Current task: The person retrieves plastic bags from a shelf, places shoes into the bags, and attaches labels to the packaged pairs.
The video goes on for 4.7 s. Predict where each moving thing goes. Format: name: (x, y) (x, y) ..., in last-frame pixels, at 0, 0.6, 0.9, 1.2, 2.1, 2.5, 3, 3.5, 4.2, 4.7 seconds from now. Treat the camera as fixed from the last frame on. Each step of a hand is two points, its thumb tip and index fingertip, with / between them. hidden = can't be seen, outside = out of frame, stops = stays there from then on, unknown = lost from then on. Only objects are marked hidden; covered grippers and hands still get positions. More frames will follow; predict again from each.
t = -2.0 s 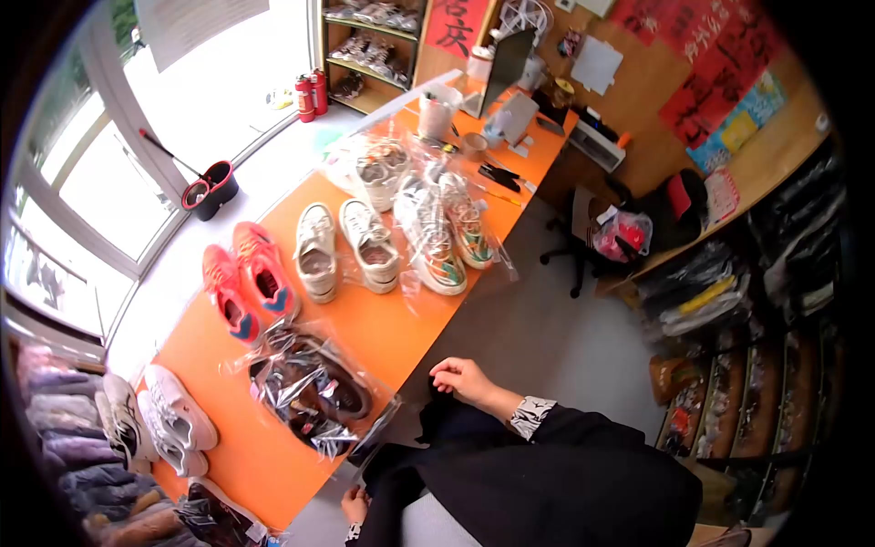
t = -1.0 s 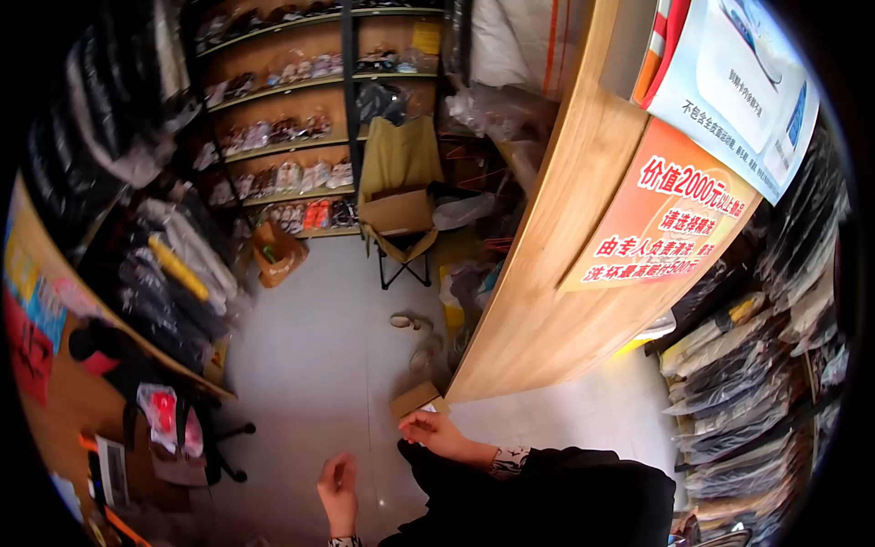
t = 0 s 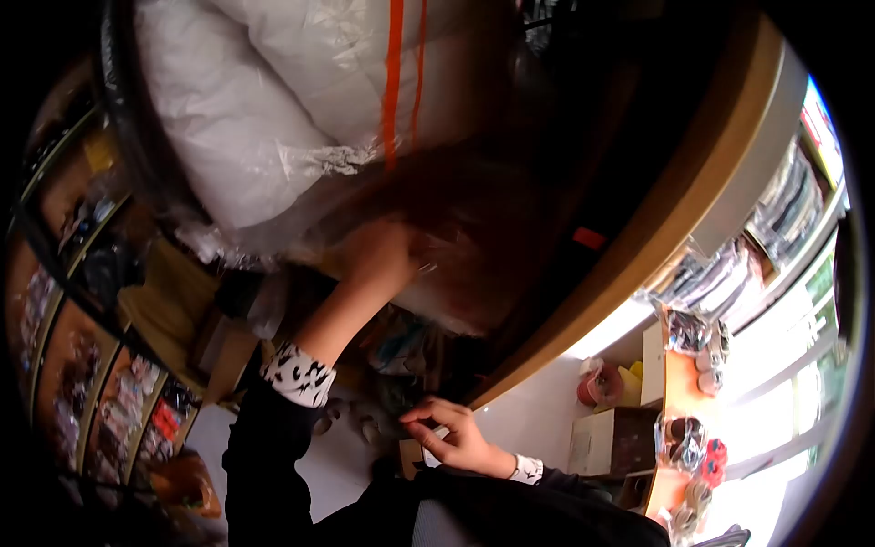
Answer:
small clear plastic bag with red print: (435, 260) (383, 360) (547, 439) (638, 482) (693, 447) (700, 444) (688, 471) (648, 450) (465, 226) hidden
left hand: (427, 271)/(412, 250) (365, 481)/(384, 441) (458, 499)/(478, 494) (637, 453)/(633, 455) (697, 450)/(694, 452) (694, 442)/(692, 442) (682, 484)/(677, 478) (626, 474)/(626, 463) (465, 165)/(472, 143) (326, 241)/(327, 213)
right hand: (414, 425)/(408, 417) (449, 415)/(452, 406) (585, 468)/(594, 466) (630, 521)/(643, 514) (694, 461)/(693, 455) (705, 459)/(702, 456) (681, 490)/(686, 487) (612, 516)/(626, 504) (432, 510)/(429, 501) (436, 500)/(436, 491)

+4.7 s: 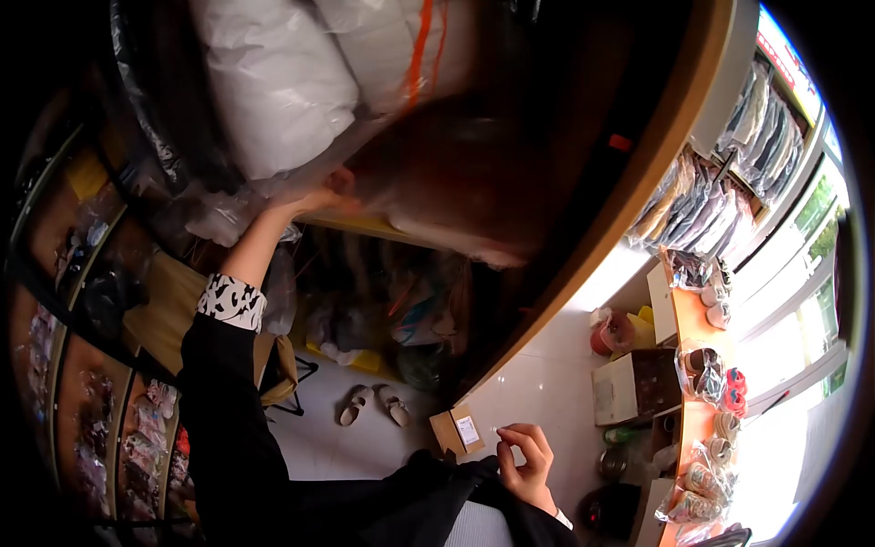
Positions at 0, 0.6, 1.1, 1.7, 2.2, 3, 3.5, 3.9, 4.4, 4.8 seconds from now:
clear plastic bag with orange print: hidden hidden (273, 249) (505, 426) (681, 460) (748, 457) (767, 420) (738, 435) (744, 426) (743, 412)
left hand: (351, 206)/(346, 180) (315, 157)/(316, 144) (234, 269)/(244, 258) (521, 457)/(528, 453) (677, 484)/(678, 475) (708, 444)/(702, 454) (757, 395)/(757, 389) (734, 405)/(729, 408) (731, 412)/(726, 420) (729, 397)/(723, 405)
right hand: (504, 443)/(504, 432) (463, 431)/(457, 418) (329, 248)/(325, 217) (471, 491)/(486, 446) (659, 477)/(667, 467) (750, 466)/(753, 461) (767, 444)/(775, 449) (729, 464)/(729, 464) (739, 420)/(746, 421) (745, 422)/(745, 423)

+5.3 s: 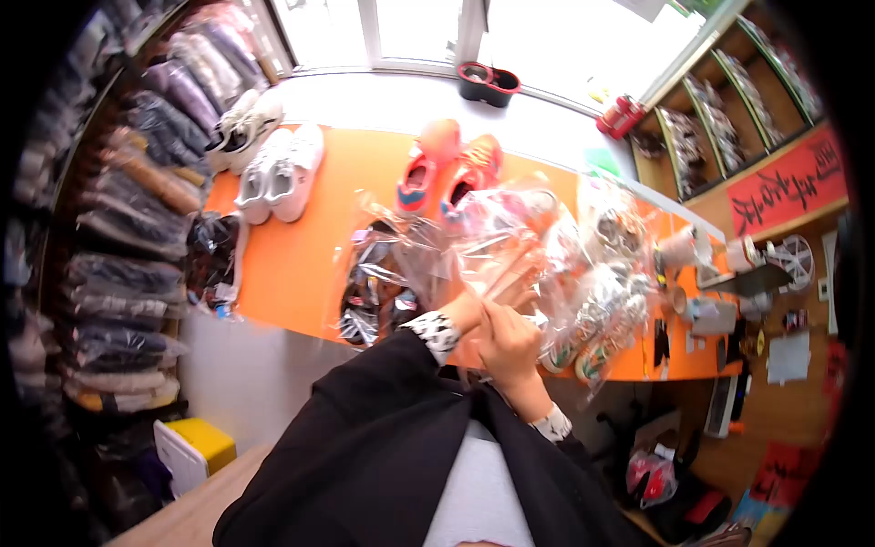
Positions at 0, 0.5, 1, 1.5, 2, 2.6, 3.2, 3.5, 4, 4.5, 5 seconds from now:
clear plastic bag with orange print: (499, 246) (481, 238) (455, 252) (454, 255) (454, 258) (449, 264) (453, 267) (450, 268) (452, 263) (469, 250) (468, 243)
pair of white sneakers: (280, 172) (280, 172) (283, 171) (296, 203) (298, 204) (294, 206) (288, 208) (288, 208) (288, 208) (294, 199) (373, 339)
left hand: (523, 293)/(524, 257) (472, 291)/(481, 274) (272, 190)/(262, 192) (284, 231)/(280, 231) (306, 228)/(306, 230) (305, 219)/(306, 223) (288, 233)/(290, 226) (280, 230)/(281, 224) (294, 282)/(295, 278) (282, 218)/(273, 218) (293, 325)/(302, 312)
right hand: (489, 311)/(488, 301) (499, 281)/(498, 269) (503, 280)/(499, 267) (500, 278)/(496, 263) (501, 280)/(498, 266) (498, 291)/(495, 279) (500, 295)/(498, 283) (500, 296)/(497, 282) (500, 290)/(497, 278) (500, 290)/(498, 278) (497, 273)/(503, 266)

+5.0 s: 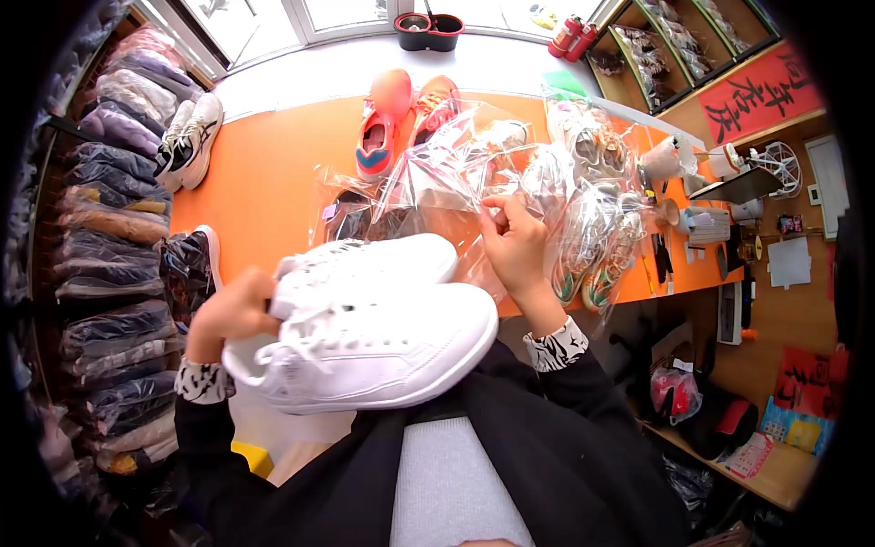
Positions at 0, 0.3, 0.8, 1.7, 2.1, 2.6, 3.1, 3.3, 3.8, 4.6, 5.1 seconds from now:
clear plastic bag with orange print: (444, 191) (470, 194) (482, 181) (441, 179) (424, 197) (442, 185) (441, 175) (431, 177) (386, 175) (268, 190) (252, 161)
pair of white sneakers: (366, 321) (387, 272) (413, 250) (403, 238) (403, 248) (421, 230) (436, 212) (444, 217) (397, 189) (286, 183) (261, 168)
left hand: (280, 329)/(286, 312) (337, 309)/(326, 305) (380, 303)/(372, 301) (384, 289)/(375, 287) (383, 288)/(372, 282) (394, 281)/(386, 281) (415, 284)/(409, 281) (414, 270)/(406, 266) (377, 245)/(371, 246) (271, 215)/(258, 212) (258, 203)/(249, 191)
right hand: (483, 217)/(488, 208) (484, 235)/(486, 230) (466, 253)/(466, 249) (450, 285)/(450, 278) (485, 255)/(494, 255) (448, 289)/(458, 248) (410, 241)/(410, 235) (391, 283)/(397, 279) (415, 318)/(408, 307) (375, 299)/(370, 291) (421, 265)/(419, 261)

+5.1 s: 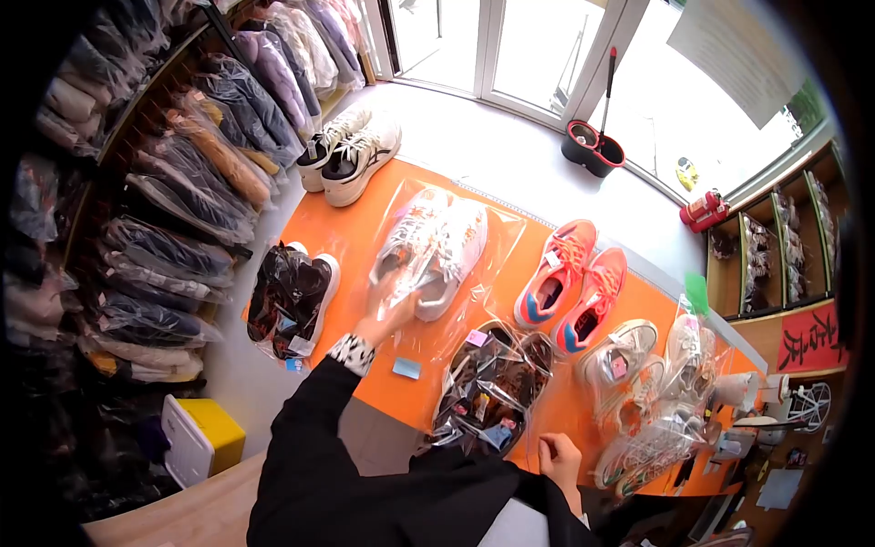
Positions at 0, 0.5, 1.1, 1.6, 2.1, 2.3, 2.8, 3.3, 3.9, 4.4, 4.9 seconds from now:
clear plastic bag with orange print: (437, 257) (421, 236) stops
clear plastic bag with orange print: (608, 383) (608, 383) (608, 383) (608, 383) (612, 390) (618, 397) (647, 386) (630, 393) (597, 403) (562, 404) (616, 414)
cream sneaker with black stripes: (332, 145) (332, 145) (324, 163) (415, 210) (483, 305) (461, 318) stops
cream sneaker with black stripes: (362, 161) (362, 161) (361, 172) (460, 274) (520, 359) (512, 358) stops
left hand: (414, 292)/(409, 271) (332, 164)/(318, 147) (336, 165)/(325, 159) (410, 283)/(416, 262) (496, 386)/(505, 369) (565, 426)/(558, 398) (620, 407)/(615, 405) (607, 430)/(605, 432) (539, 411)/(533, 417) (557, 453)/(567, 441) (662, 445)/(673, 428)
right hand: (542, 443)/(543, 440) (557, 433)/(558, 429) (566, 429)/(567, 427) (591, 449)/(609, 439) (625, 425)/(625, 423) (642, 427)/(638, 429) (688, 440)/(681, 440) (612, 443)/(628, 429) (643, 448)/(646, 449) (567, 455)/(572, 455) (572, 517)/(575, 516)

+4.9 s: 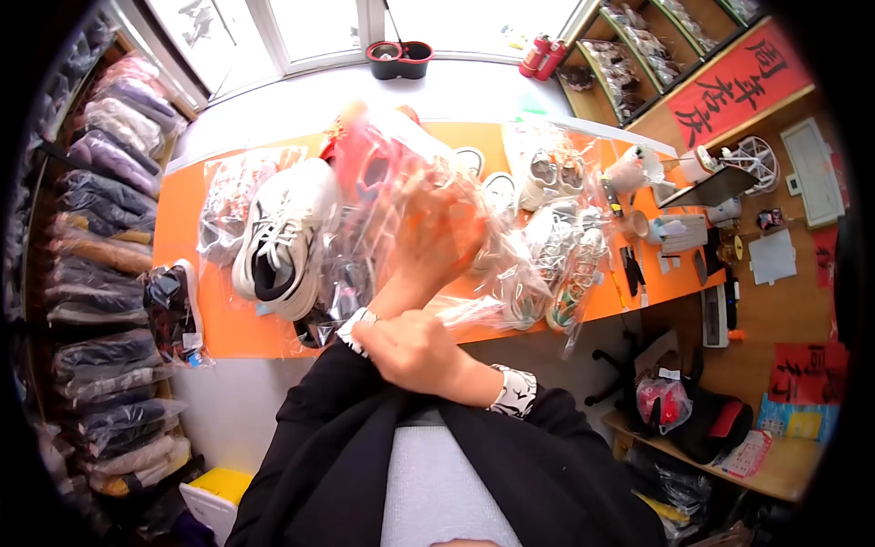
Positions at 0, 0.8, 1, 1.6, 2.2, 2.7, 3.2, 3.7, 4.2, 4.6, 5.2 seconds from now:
clear plastic bag with orange print: (417, 226) (432, 229) (428, 233) (433, 227) (431, 228) (432, 222) (441, 200) (431, 208) (413, 191) (395, 191) (363, 223)
cream sneaker with black stripes: (257, 239) (257, 239) (254, 232) (241, 218) (261, 250) (247, 233) (337, 270) (358, 254) (337, 236) (340, 230) (319, 235)
cream sneaker with black stripes: (295, 237) (299, 234) (296, 241) (296, 241) (298, 244) (282, 242) (348, 345) (404, 313) (397, 272) (406, 247) (372, 244)
left hand: (474, 220)/(452, 188) (269, 272)/(269, 260) (248, 288)/(252, 273) (241, 286)/(229, 275) (275, 275)/(270, 266) (256, 273)/(245, 256) (277, 336)/(280, 312) (335, 325)/(341, 313) (339, 313)/(338, 298) (345, 302)/(342, 292) (329, 281)/(328, 264)
right hand: (372, 339)/(372, 337) (439, 234)/(439, 235) (437, 235)/(438, 236) (441, 234)/(442, 234) (439, 231)/(441, 231) (440, 224)/(443, 225) (450, 223)/(453, 221) (404, 271)/(409, 275) (397, 292)/(397, 289) (366, 326)/(356, 317) (411, 330)/(403, 320)

